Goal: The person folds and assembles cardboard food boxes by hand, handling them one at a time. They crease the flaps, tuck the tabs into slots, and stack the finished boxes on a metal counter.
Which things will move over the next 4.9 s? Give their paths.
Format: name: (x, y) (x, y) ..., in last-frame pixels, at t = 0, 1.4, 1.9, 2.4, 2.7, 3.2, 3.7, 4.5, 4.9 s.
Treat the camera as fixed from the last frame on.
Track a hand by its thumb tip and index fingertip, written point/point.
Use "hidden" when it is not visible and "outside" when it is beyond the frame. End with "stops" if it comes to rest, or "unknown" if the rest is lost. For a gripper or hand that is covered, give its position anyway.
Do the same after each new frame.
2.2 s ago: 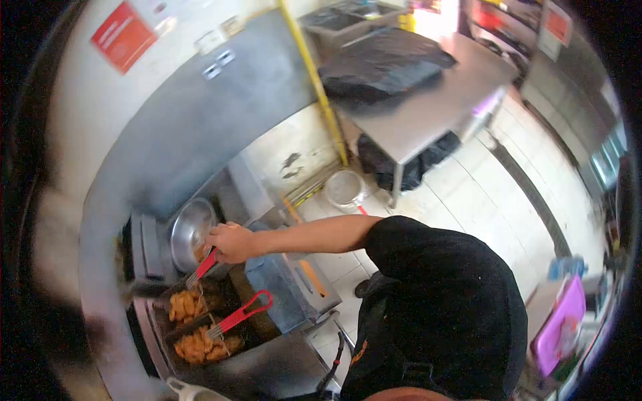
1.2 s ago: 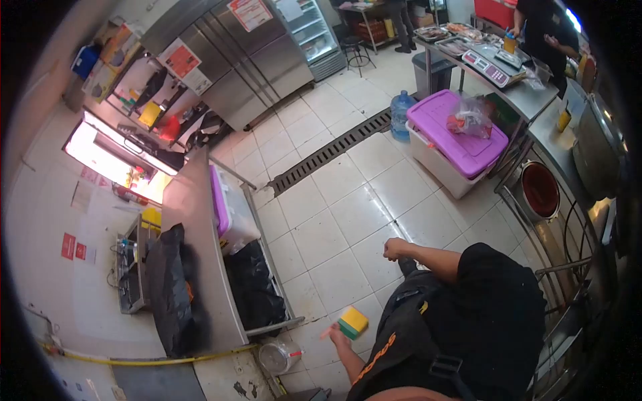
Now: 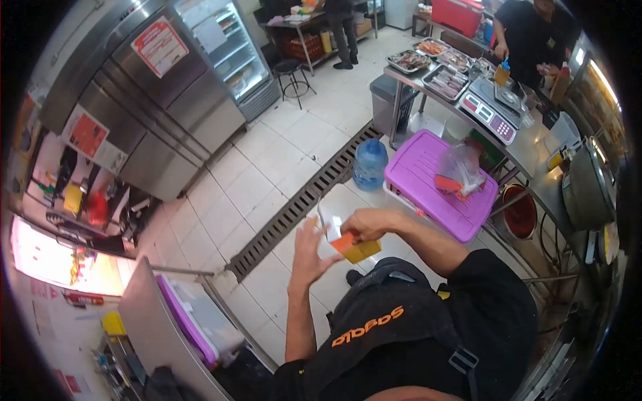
yellow, orange and green cardboard food box: (348, 239) (262, 89) (257, 64) (267, 42) (275, 32) (278, 23) (288, 20) (311, 7) outside
left hand: (339, 254)/(324, 228) (267, 87)/(269, 87) (263, 63)/(265, 62) (271, 40)/(274, 40) (278, 31)/(281, 32) (282, 23)/(285, 25) (290, 24)/(292, 22) (316, 6)/(318, 7) outside
right hand: (357, 243)/(348, 236) (262, 76)/(265, 76) (262, 53)/(264, 53) (273, 35)/(275, 36) (279, 25)/(280, 26) (282, 18)/(283, 18) (287, 16)/(292, 15) (317, 4)/(319, 5) outside

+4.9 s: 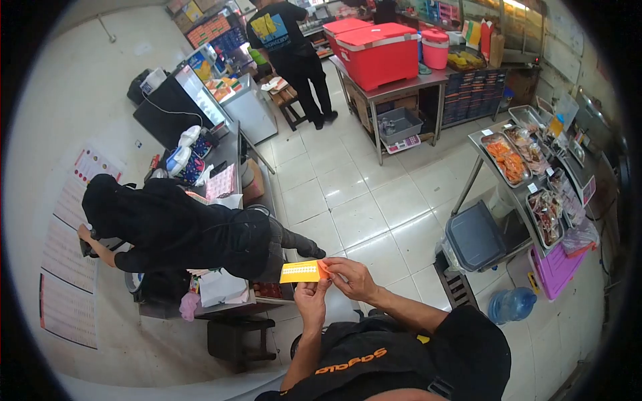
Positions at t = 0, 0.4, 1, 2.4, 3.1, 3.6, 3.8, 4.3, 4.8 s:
yellow, orange and green cardboard food box: (313, 281) (322, 275) (338, 247) (371, 277) (330, 312) (313, 320) (309, 318) (316, 311) (320, 303)
left hand: (325, 277)/(318, 269) (332, 271)/(326, 261) (354, 249)/(354, 240) (365, 287)/(367, 284) (325, 323)/(328, 319) (307, 329)/(309, 325) (303, 327)/(305, 323) (308, 318)/(311, 314) (314, 312)/(315, 308)
right hand: (332, 274)/(329, 267) (339, 267)/(337, 262) (359, 244)/(358, 240) (362, 314)/(366, 308) (275, 395)/(273, 399) (259, 400)/outside (259, 396)/(258, 396) (301, 353)/(300, 345) (277, 359)/(273, 352)

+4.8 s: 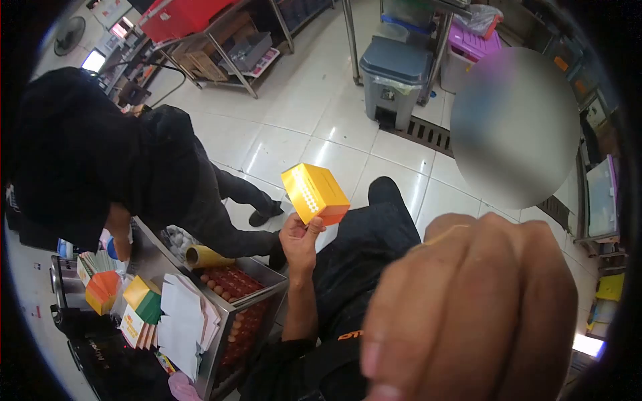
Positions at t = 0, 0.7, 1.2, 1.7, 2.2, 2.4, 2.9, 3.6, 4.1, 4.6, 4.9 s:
yellow, orange and green cardboard food box: (314, 194) (309, 196) (312, 201) (319, 187) (354, 217) (332, 226) (352, 224) (407, 190) (371, 215) (263, 278) (240, 257)
left hand: (319, 218)/(315, 213) (315, 220)/(312, 213) (315, 222)/(312, 215) (335, 243)/(332, 235) (358, 253)/(357, 226) (321, 237)/(322, 219) (365, 225)/(348, 216) (425, 192)/(425, 184) (404, 216)/(398, 202) (296, 269)/(285, 258) (255, 244)/(244, 240)
right hand: (439, 349)/(385, 344) (382, 140)/(329, 149) (383, 122)/(322, 131) (382, 154)/(366, 156) (383, 203)/(373, 189) (364, 228)/(343, 217) (381, 218)/(386, 212) (437, 183)/(435, 180) (412, 210)/(408, 209) (296, 269)/(294, 266) (263, 239)/(261, 229)

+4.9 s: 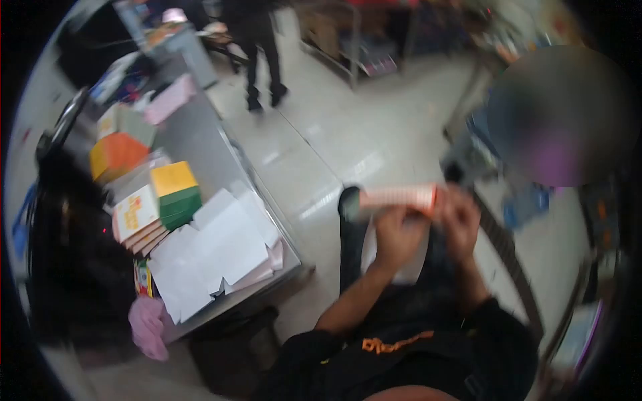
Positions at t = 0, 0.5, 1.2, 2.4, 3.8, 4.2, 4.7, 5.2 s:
yellow, orange and green cardboard food box: (396, 211) (392, 185) (403, 190) (401, 184) (405, 215) (379, 163) (368, 165) (372, 161)
left hand: (430, 206)/(424, 197) (429, 185)/(426, 177) (435, 189)/(431, 180) (405, 190)/(398, 188) (369, 197)/(365, 196) (366, 193)/(352, 184) (360, 195)/(347, 182) (389, 205)/(382, 195)
right hand: (441, 206)/(436, 197) (445, 184)/(441, 180) (443, 187)/(443, 184) (419, 188)/(413, 174) (437, 170)/(424, 172) (405, 183)/(395, 181) (402, 191)/(398, 189) (401, 189)/(398, 187)

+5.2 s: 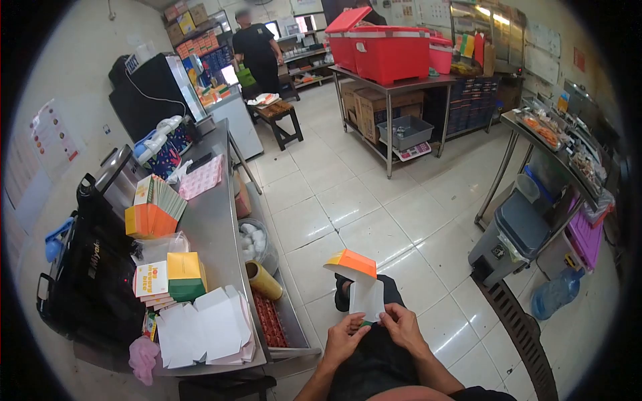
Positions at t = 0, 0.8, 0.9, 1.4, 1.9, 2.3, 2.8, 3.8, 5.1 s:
yellow, orange and green cardboard food box: (359, 284) (322, 314) (321, 309) (317, 313) (328, 321) (350, 320) (349, 335) (342, 334) (177, 263)
left hand: (367, 328)/(363, 317) (365, 327)/(366, 316) (365, 327)/(366, 316) (353, 324)/(357, 318) (345, 325)/(350, 318) (356, 333)/(353, 324) (329, 323)/(332, 324) (225, 326)/(220, 315) (191, 287)/(159, 263)
right hand: (382, 315)/(381, 311) (369, 321)/(366, 314) (369, 320)/(366, 314) (357, 330)/(357, 324) (360, 332)/(359, 322) (367, 317)/(359, 307) (371, 337)/(373, 302) (362, 336)/(341, 324) (173, 281)/(178, 248)

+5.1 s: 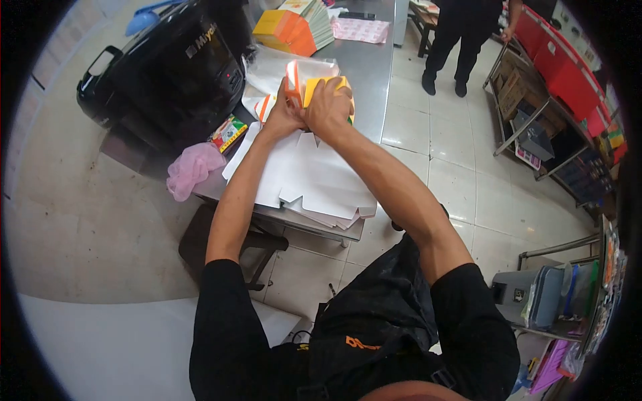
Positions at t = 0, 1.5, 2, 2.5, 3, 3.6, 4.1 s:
yellow, orange and green cardboard food box: (306, 172) (321, 168) (320, 163) (401, 44) (502, 216) (457, 196) (420, 226)
left hand: (316, 124)/(287, 82) (332, 225)/(344, 187) (331, 193)/(330, 187) (400, 49)/(398, 67) (505, 199)/(499, 189) (464, 231)/(465, 215) (458, 252)/(459, 233)
right hand: (298, 108)/(326, 78) (419, 206)/(416, 201) (426, 211)/(424, 206) (457, 211)/(457, 195) (503, 294)/(509, 268) (458, 270)/(483, 251) (467, 242)/(461, 244)

